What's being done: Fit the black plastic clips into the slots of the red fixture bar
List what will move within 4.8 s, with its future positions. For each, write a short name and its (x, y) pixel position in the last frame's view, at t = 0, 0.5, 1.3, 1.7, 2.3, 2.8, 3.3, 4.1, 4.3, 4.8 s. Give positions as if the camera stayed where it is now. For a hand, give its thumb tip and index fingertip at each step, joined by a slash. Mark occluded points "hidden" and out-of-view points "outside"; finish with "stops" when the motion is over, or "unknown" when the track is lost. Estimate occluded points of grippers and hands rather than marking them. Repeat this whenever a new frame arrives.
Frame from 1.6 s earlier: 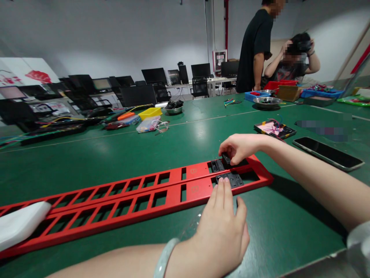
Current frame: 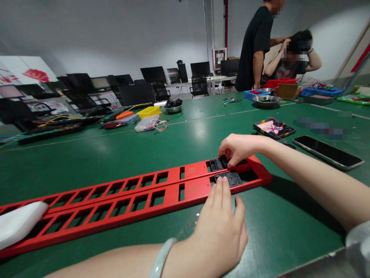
black plastic clip: hidden hidden hidden hidden hidden (262, 135) (253, 141) (232, 155) (229, 160) (228, 159)
right hand: (232, 166)/(222, 162) (232, 167)/(223, 162) (230, 169)/(223, 163) (231, 168)/(223, 162) (229, 164)/(220, 161) (267, 140)/(261, 135) (274, 138)/(274, 132) (236, 164)/(230, 155) (234, 167)/(228, 158) (232, 166)/(228, 159)

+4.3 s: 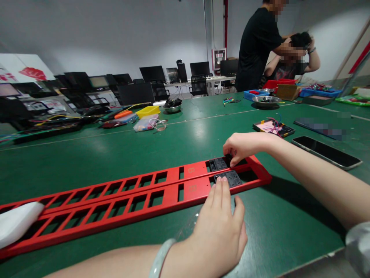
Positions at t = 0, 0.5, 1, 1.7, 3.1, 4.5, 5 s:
right hand: (233, 168)/(228, 159) (231, 166)/(228, 160) (231, 168)/(229, 160) (230, 168)/(230, 161) (229, 168)/(229, 161) (238, 137)/(232, 132) (258, 144)/(254, 138)

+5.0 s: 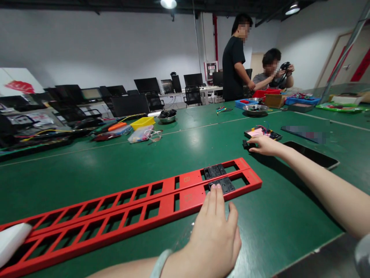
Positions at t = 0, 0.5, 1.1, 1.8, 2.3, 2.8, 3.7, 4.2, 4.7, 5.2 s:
black plastic clip: (252, 144) (242, 152) (223, 166) stops
right hand: (250, 151)/(246, 146) (239, 150)/(236, 146) (226, 174)/(225, 170) (226, 174)/(225, 166) (229, 173)/(227, 166) (230, 173)/(227, 167) (229, 173)/(226, 169) (228, 173)/(227, 168) (229, 173)/(228, 169) (229, 173)/(229, 171)

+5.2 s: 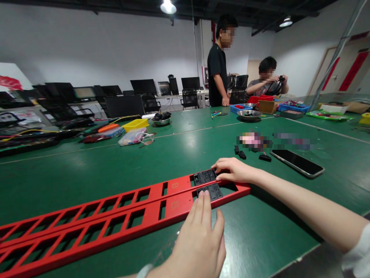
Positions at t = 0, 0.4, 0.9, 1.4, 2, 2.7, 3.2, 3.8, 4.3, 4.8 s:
right hand: (218, 181)/(219, 178) (218, 180)/(219, 179) (215, 174)/(213, 164) (214, 172)/(208, 166) (215, 175)/(209, 168) (217, 169)/(214, 172) (218, 179)/(216, 172) (221, 171)/(215, 171) (222, 171)/(220, 172) (223, 170)/(219, 171)

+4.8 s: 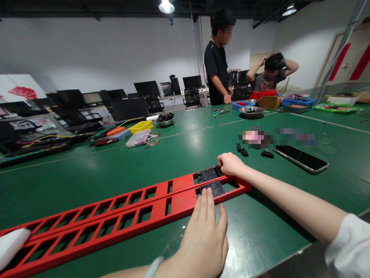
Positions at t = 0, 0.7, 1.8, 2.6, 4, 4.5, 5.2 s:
black plastic clip: (245, 153) (245, 153) (245, 153) (245, 152) (223, 163) (224, 168) (222, 168)
left hand: (219, 235)/(224, 206) (220, 220)/(219, 200) (196, 175)/(193, 168) (195, 175)/(192, 167) (196, 178)/(193, 167) (196, 178)/(193, 167) unknown
right hand: (225, 168)/(221, 168) (205, 175)/(221, 172) (203, 175)/(216, 173) (244, 158)/(244, 148) (223, 174)/(222, 160) (223, 180)/(224, 167) (221, 180)/(222, 168)

